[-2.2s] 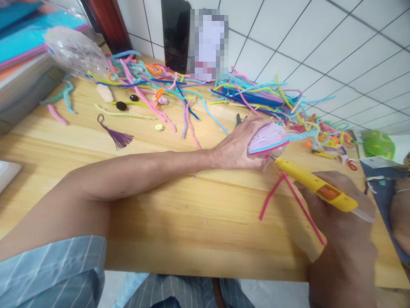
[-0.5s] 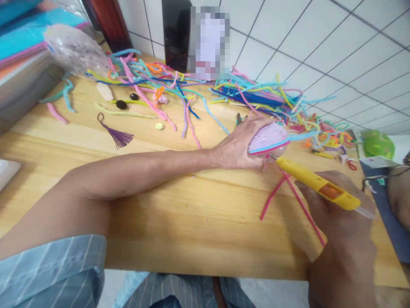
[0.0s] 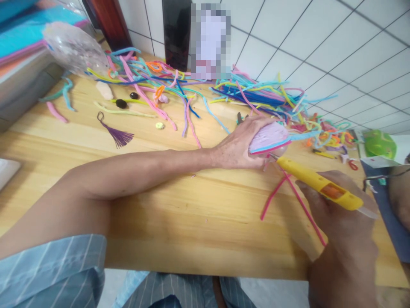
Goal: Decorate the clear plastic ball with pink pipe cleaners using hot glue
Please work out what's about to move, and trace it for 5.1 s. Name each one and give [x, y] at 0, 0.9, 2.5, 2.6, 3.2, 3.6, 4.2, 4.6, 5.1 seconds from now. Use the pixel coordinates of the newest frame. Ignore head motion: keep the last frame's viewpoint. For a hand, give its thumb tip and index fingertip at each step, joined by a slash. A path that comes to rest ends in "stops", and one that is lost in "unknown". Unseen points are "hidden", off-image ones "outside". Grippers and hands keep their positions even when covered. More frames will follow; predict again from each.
clear plastic ball with blue ears: [268, 141] [269, 140] [266, 133] [266, 132] [268, 123] [268, 124] [267, 129] [266, 131] [264, 132]
yellow hot glue gun: [321, 184] [321, 184] hidden [365, 189] [367, 197] stops
left hand: [264, 162]/[276, 121] [264, 164]/[277, 122] [269, 157]/[268, 115] [269, 155]/[267, 113] [278, 144]/[268, 103] [277, 145]/[269, 107] [275, 150]/[271, 112] [272, 151]/[270, 116] [270, 145]/[269, 120]

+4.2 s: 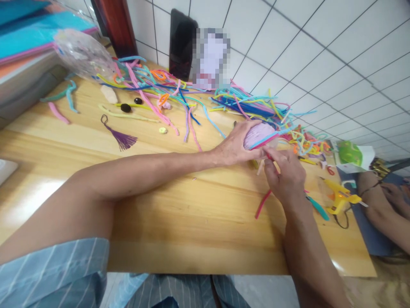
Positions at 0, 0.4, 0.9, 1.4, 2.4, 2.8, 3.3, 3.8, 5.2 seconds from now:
long pink pipe cleaner: [269, 157] [266, 156] [267, 157] [265, 157] [266, 151] [266, 151] [269, 148] stops
left hand: [268, 156]/[264, 123] [266, 157]/[263, 126] [264, 152]/[263, 130] [264, 145]/[260, 131] [265, 138]/[257, 129] [263, 136]/[257, 128] [261, 127]/[255, 127] [255, 123]/[256, 128] [257, 120]/[260, 126]
right hand: [266, 158]/[259, 148] [265, 160]/[259, 149] [265, 161]/[258, 150] [264, 162]/[256, 151] [266, 159]/[262, 154] [266, 159]/[262, 152] [270, 158]/[268, 150] [274, 157]/[272, 157] [269, 156]/[273, 157]

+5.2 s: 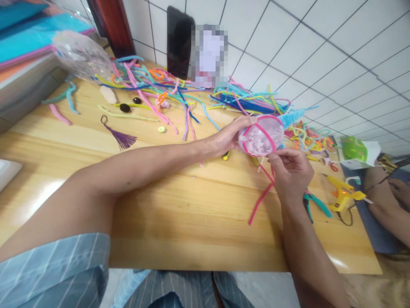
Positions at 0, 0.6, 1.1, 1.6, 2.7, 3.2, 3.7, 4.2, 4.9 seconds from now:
clear plastic ball with blue ears: [261, 136] [260, 136] [259, 129] [258, 128] [261, 132] [264, 134] [268, 136] stops
long pink pipe cleaner: [272, 145] [271, 146] [274, 142] [263, 141] [302, 169] [294, 162] [288, 160] [288, 157] [287, 155]
left hand: [256, 116]/[259, 122] [257, 118]/[258, 125] [253, 111]/[250, 119] [252, 111]/[248, 116] [254, 116]/[252, 119] [258, 113]/[258, 121] [260, 118]/[254, 124] [257, 117]/[260, 124] [257, 122]/[257, 126]
right hand: [268, 153]/[273, 154] [267, 154]/[272, 154] [273, 151]/[278, 151] [261, 159]/[256, 154] [291, 154]/[281, 158] [285, 152]/[277, 157] [278, 150]/[276, 152] [279, 148]/[279, 148] [279, 147]/[279, 150]

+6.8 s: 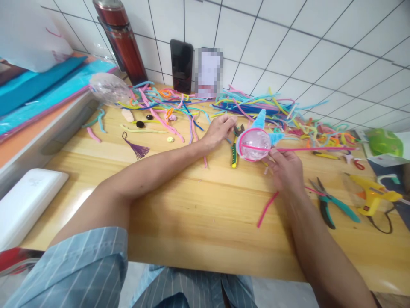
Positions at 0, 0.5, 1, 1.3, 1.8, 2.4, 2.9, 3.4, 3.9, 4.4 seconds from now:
clear plastic ball with blue ears: [254, 145] [255, 144] [254, 143] [254, 144] [254, 144] [257, 145] [259, 145] [263, 148] [267, 147] [262, 149]
long pink pipe cleaner: [295, 150] [294, 150] [297, 151] [300, 153] [300, 154] [300, 150] [274, 154] stops
left hand: [237, 116]/[232, 128] [251, 121]/[241, 126] [256, 156]/[253, 131] [258, 155]/[253, 132] [260, 155]/[253, 135] [261, 157]/[255, 136] [263, 158]/[258, 133] [267, 157]/[261, 136] [262, 166]/[269, 135] [261, 160]/[268, 136]
right hand: [267, 147]/[274, 150] [268, 147]/[273, 151] [268, 149]/[272, 151] [268, 149]/[272, 152] [269, 150]/[273, 152] [271, 149]/[277, 152] [276, 148]/[277, 145] [279, 148]/[275, 145] [282, 148]/[277, 146] [278, 149]/[274, 146]

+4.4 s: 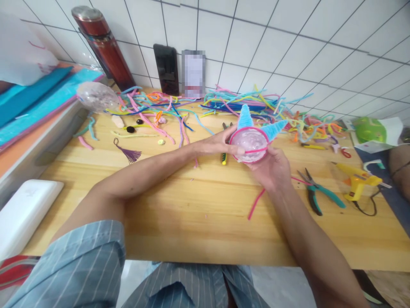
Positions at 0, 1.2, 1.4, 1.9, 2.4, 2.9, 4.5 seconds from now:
clear plastic ball with blue ears: [249, 145] [246, 141] [246, 141] [246, 138] [245, 137] [246, 140] [243, 139]
long pink pipe cleaner: [258, 151] [280, 147] [279, 147] [268, 145] [291, 137] [286, 151] [296, 164]
left hand: [246, 156]/[254, 132] [247, 142]/[246, 130] [248, 143]/[246, 129] [248, 139]/[241, 126] [248, 137]/[241, 127] [253, 133]/[247, 126] [244, 159]/[237, 124]
right hand: [263, 144]/[260, 141] [262, 144]/[270, 147] [261, 143]/[269, 147] [263, 142]/[267, 146] [265, 143]/[267, 146] [252, 148]/[263, 138] [324, 182]/[335, 183]

